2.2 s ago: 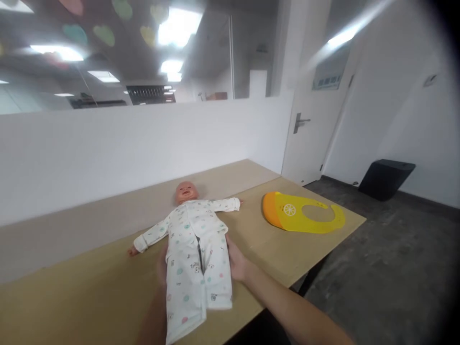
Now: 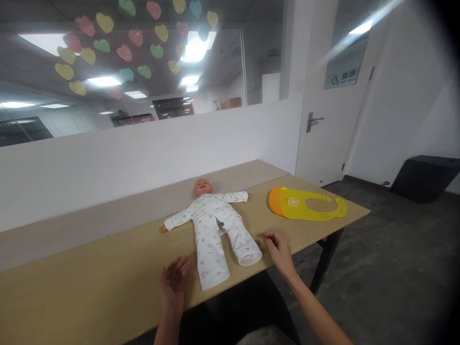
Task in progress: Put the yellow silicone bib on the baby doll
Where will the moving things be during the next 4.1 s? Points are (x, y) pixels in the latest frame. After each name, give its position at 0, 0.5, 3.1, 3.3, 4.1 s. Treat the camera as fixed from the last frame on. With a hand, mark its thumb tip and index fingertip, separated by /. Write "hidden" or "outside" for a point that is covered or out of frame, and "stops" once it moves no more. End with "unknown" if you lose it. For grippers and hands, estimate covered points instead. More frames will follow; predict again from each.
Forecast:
left hand: (168, 264)/(178, 259) (198, 258)/(189, 247) (185, 264)/(184, 252) (187, 266)/(184, 249) (189, 267)/(183, 251)

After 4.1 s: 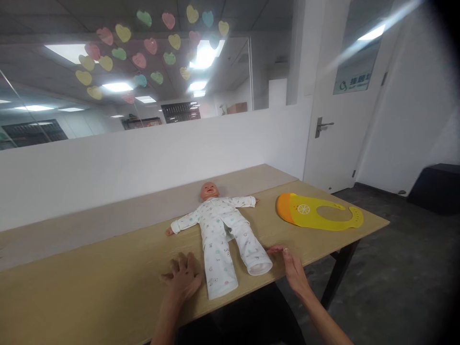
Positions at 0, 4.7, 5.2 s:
right hand: (283, 248)/(270, 251) (272, 237)/(276, 213) (276, 232)/(282, 215)

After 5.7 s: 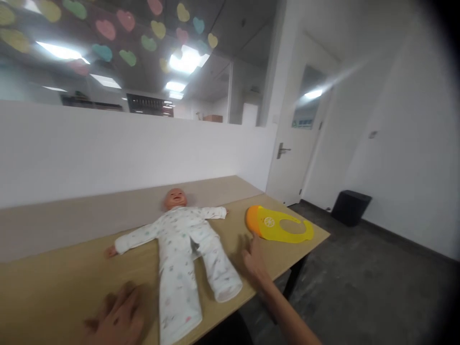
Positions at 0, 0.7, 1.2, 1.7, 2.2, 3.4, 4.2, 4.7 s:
right hand: (243, 250)/(249, 231) (246, 252)/(246, 237) (247, 256)/(247, 237) (245, 249)/(242, 247) (232, 249)/(233, 249) (230, 244)/(230, 242) unknown

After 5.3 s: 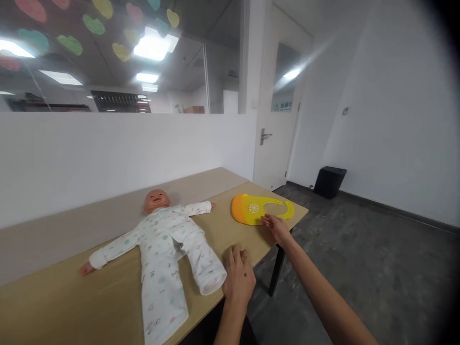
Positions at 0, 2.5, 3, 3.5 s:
yellow silicone bib with orange pocket: (259, 209) outside outside (174, 264)
right hand: (267, 217)/(265, 215) (282, 280)/(258, 273) (256, 297)/(227, 277) (193, 203)/(183, 201)

